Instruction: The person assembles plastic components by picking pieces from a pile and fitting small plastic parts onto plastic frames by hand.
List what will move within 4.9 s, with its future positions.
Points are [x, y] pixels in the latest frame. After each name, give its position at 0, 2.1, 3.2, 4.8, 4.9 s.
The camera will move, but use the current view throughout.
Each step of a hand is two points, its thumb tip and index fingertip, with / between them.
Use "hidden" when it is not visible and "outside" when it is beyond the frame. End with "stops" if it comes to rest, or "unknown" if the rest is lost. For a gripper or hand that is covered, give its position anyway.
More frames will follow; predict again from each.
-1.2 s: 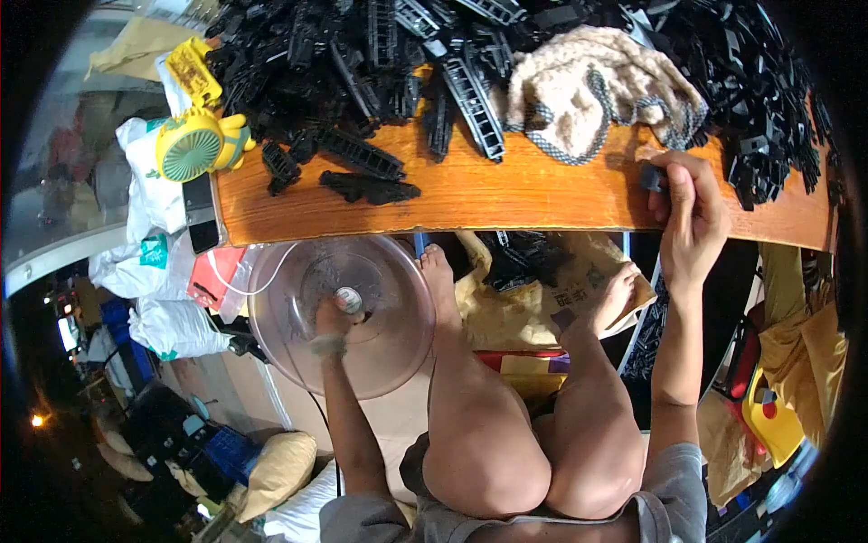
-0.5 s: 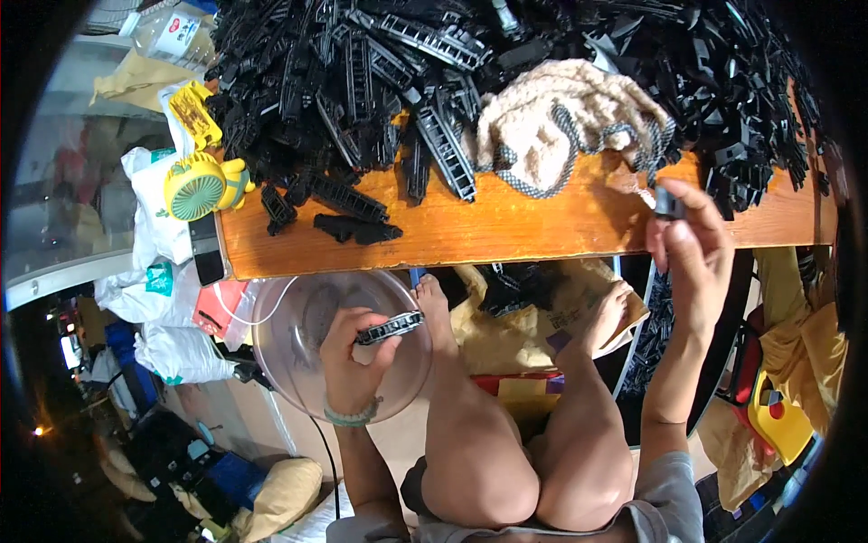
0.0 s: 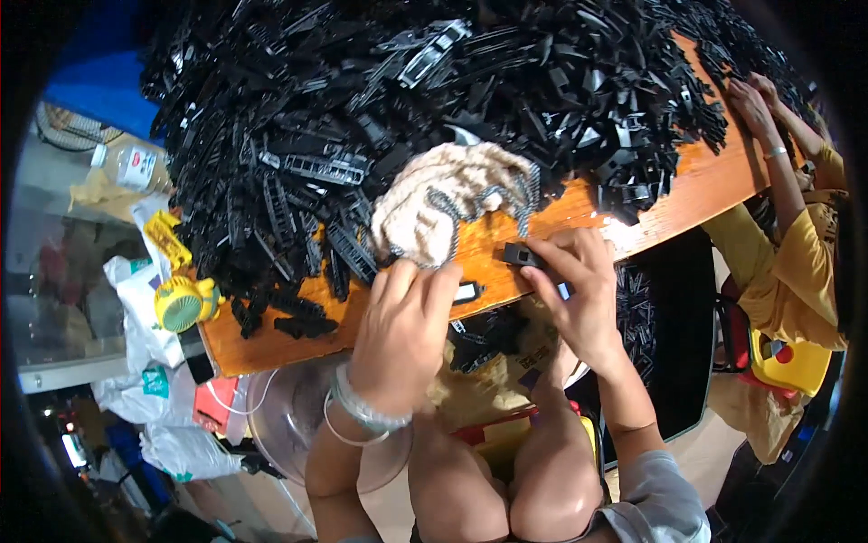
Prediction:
cream knitted cloth: [445, 197] [492, 238] [753, 236] [695, 153] [689, 151]
left hand: [434, 310]/[453, 266] [485, 314]/[494, 299] [466, 340]/[455, 315] [599, 252]/[619, 184] [619, 261]/[645, 208]
right hand: [528, 275]/[531, 243] [505, 302]/[498, 238] [767, 250]/[761, 215] [703, 140]/[696, 117] [680, 130]/[686, 109]

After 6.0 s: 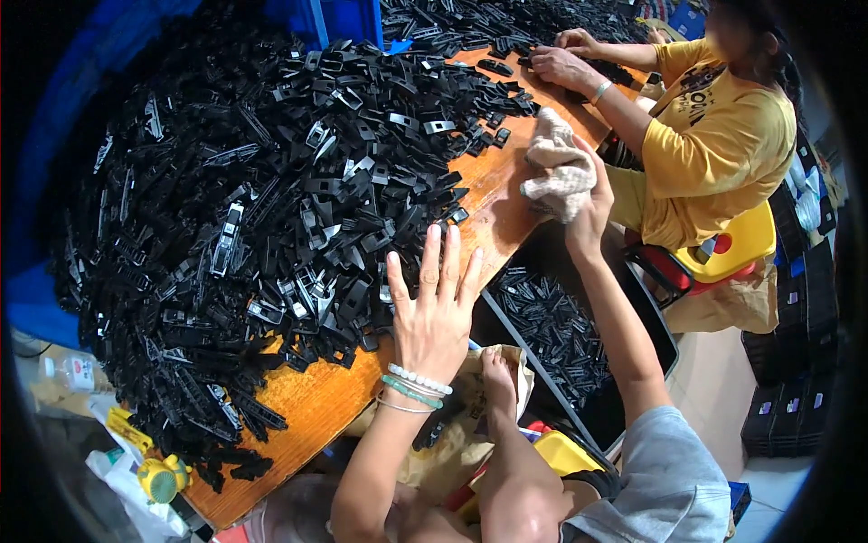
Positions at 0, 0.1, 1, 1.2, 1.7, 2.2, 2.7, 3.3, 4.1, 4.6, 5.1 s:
cream knitted cloth: [557, 166] [549, 172] [487, 203] stops
long black plastic frame: hidden hidden [262, 402] [255, 403] [290, 416] [302, 420] [320, 429] hidden hidden hidden hidden
small black plastic cap: hidden hidden hidden hidden [334, 386] [359, 392] [342, 414] hidden hidden hidden hidden
long black plastic frame: hidden hidden hidden hidden hidden hidden hidden [293, 389] [319, 423] [322, 433] hidden
small black plastic cap: hidden hidden hidden hidden hidden hidden hidden [288, 354] [328, 404] [333, 422] hidden
left hand: [464, 293]/[472, 253] [464, 296]/[471, 256] [269, 414]/[253, 400] [279, 426]/[271, 399] [320, 445]/[311, 431] [322, 442]/[304, 434] [321, 438]/[303, 429] [307, 414]/[299, 395] [318, 438]/[300, 429] [322, 437]/[309, 427] [252, 392]/[238, 370]
right hand: [561, 168]/[563, 137] [554, 178]/[549, 146] [302, 378]/[297, 356] [308, 362]/[304, 350] [347, 392]/[328, 375] [374, 398]/[349, 376] [359, 419]/[337, 401] [306, 361]/[298, 347] [338, 413]/[306, 386] [353, 420]/[326, 405] [325, 394]/[317, 378]

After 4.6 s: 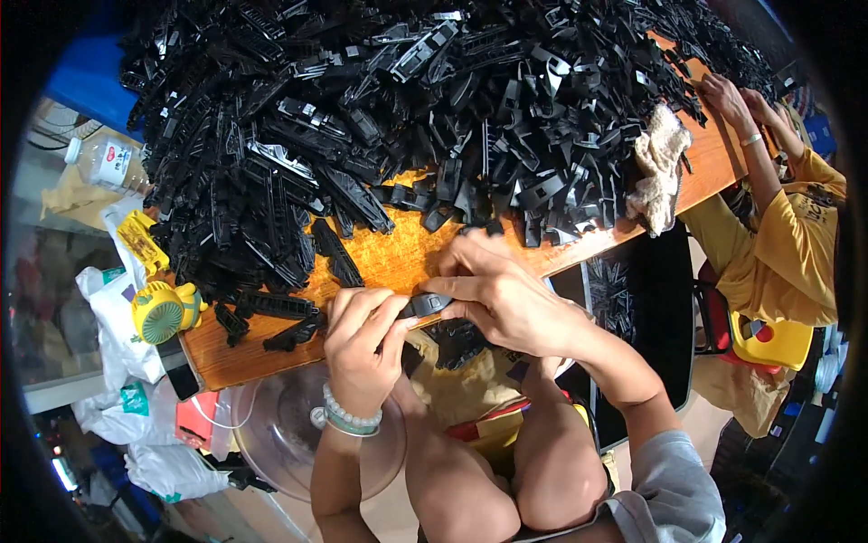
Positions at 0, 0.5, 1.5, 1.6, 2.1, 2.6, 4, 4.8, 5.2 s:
long black plastic frame: [358, 201] [361, 205] [384, 316] [362, 379] [335, 432] [388, 379] hidden hidden hidden
small black plastic cap: hidden [437, 222] [499, 260] [502, 257] [507, 259] [495, 277] hidden hidden hidden
long black plastic frame: [335, 252] [335, 252] [335, 252] [335, 252] [335, 252] [335, 252] [352, 253] [403, 309] [409, 310]
small black plastic cap: hidden hidden [473, 242] [473, 242] [473, 242] [473, 242] [464, 237] [433, 298] [436, 302]
left hand: [401, 316]/[397, 299] [346, 234]/[348, 199] [370, 333]/[371, 300] [360, 394]/[355, 359] [338, 438]/[314, 425] [396, 391]/[370, 363] [370, 289]/[374, 257] [400, 322]/[394, 297] [415, 323]/[407, 298]
right hand: [454, 308]/[433, 280] [443, 267]/[446, 245] [514, 252]/[489, 239] [518, 253]/[495, 239] [519, 256]/[496, 245] [492, 297]/[487, 250] [457, 261]/[465, 230] [445, 313]/[430, 280] [456, 318]/[441, 287]

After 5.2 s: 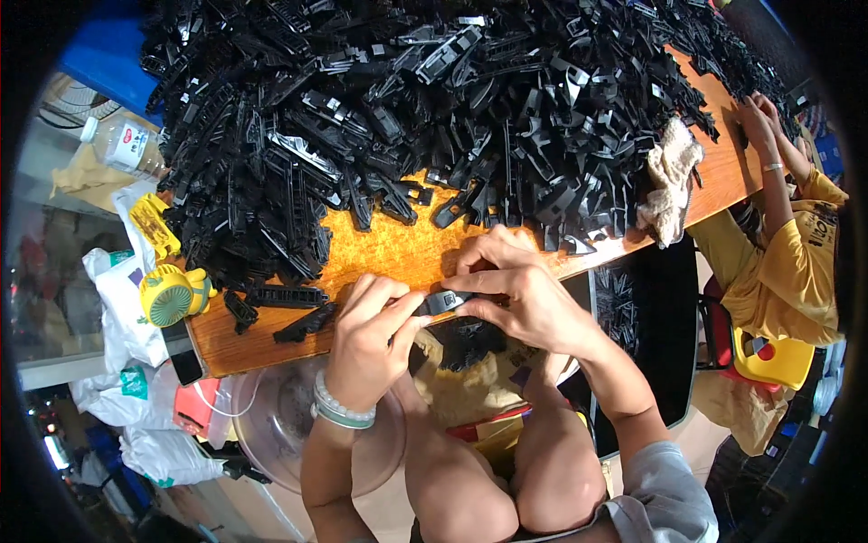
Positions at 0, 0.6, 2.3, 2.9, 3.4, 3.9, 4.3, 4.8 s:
long black plastic frame: [305, 323] [363, 285] hidden hidden hidden hidden hidden hidden
long black plastic frame: hidden hidden hidden [436, 282] [413, 294] [415, 293] [428, 325] hidden
small black plastic cap: hidden hidden hidden [460, 235] [441, 274] [443, 288] hidden hidden
left hand: [425, 320]/[419, 294] [361, 309]/[348, 289] [377, 253]/[386, 217] [411, 293]/[411, 265] [403, 310]/[399, 284] [405, 305]/[403, 283] [375, 254]/[365, 229] [425, 283]/[420, 272]
right hand: [466, 317]/[453, 286] [455, 228]/[451, 213] [480, 302]/[486, 280] [464, 239]/[463, 209] [444, 281]/[424, 254] [450, 302]/[439, 274] [455, 302]/[458, 262] [461, 253]/[457, 228]

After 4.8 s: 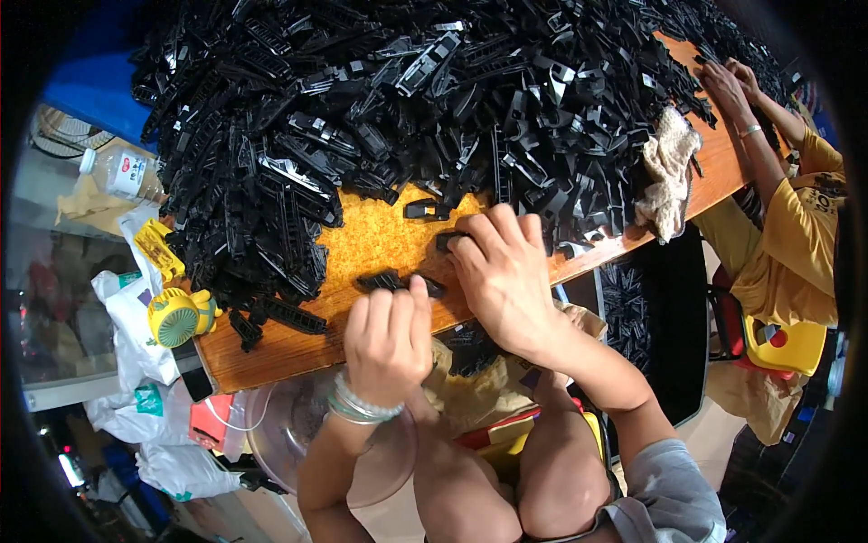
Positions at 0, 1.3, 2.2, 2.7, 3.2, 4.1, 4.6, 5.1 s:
long black plastic frame: hidden hidden hidden hidden hidden hidden [477, 168] [373, 225]
small black plastic cap: hidden hidden hidden hidden hidden [680, 266] [471, 331] [485, 321]
left hand: [422, 294]/[416, 284] [427, 342]/[401, 309] [584, 281]/[616, 238] [598, 253]/[609, 208] [589, 252]/[597, 194] [550, 300]/[558, 257] [479, 190]/[454, 171] [384, 239]/[360, 206]
right hand: [457, 262]/[451, 238] [511, 364]/[503, 338] [653, 52]/[639, 45] [620, 47]/[620, 45] [691, 88]/[674, 74] [663, 259]/[669, 232] [480, 341]/[479, 311] [487, 332]/[496, 300]

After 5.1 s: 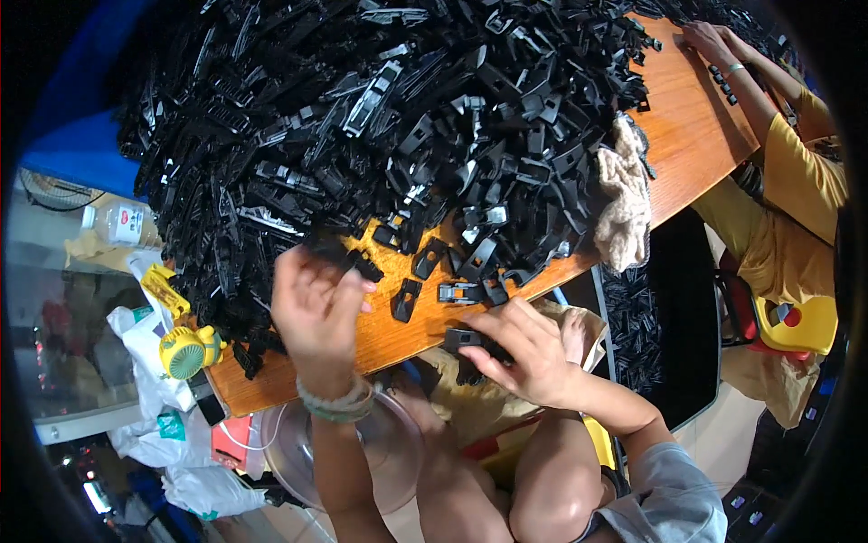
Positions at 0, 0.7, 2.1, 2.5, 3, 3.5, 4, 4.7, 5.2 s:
long black plastic frame: [346, 258] [387, 344] hidden hidden hidden hidden hidden hidden hidden
small black plastic cap: [464, 339] [415, 331] hidden hidden hidden hidden hidden hidden hidden
long black plastic frame: [280, 348] [280, 348] [281, 344] [368, 352] [373, 357] hidden hidden hidden hidden
small black plastic cap: hidden [390, 277] [375, 295] [426, 329] [393, 346] hidden hidden hidden hidden
long black plastic frame: hidden hidden hidden hidden hidden [303, 323] [351, 299] [347, 434] [348, 422]
small black plastic cap: hidden hidden hidden hidden [430, 252] [428, 254] [399, 318] [422, 310] [429, 306]
left hand: [357, 271]/[332, 242] [379, 361]/[367, 336] [298, 364]/[291, 336] [363, 364]/[342, 351] [380, 364]/[366, 343] [307, 319]/[288, 314] [343, 324]/[332, 322] [353, 440]/[345, 432] [347, 415]/[340, 420]
right hand: [469, 348]/[472, 318] [428, 343]/[421, 317] [389, 312]/[367, 276] [435, 344]/[428, 317] [419, 350]/[401, 327] [451, 285]/[445, 273] [407, 338]/[398, 308] [424, 327]/[409, 304] [428, 325]/[416, 298]

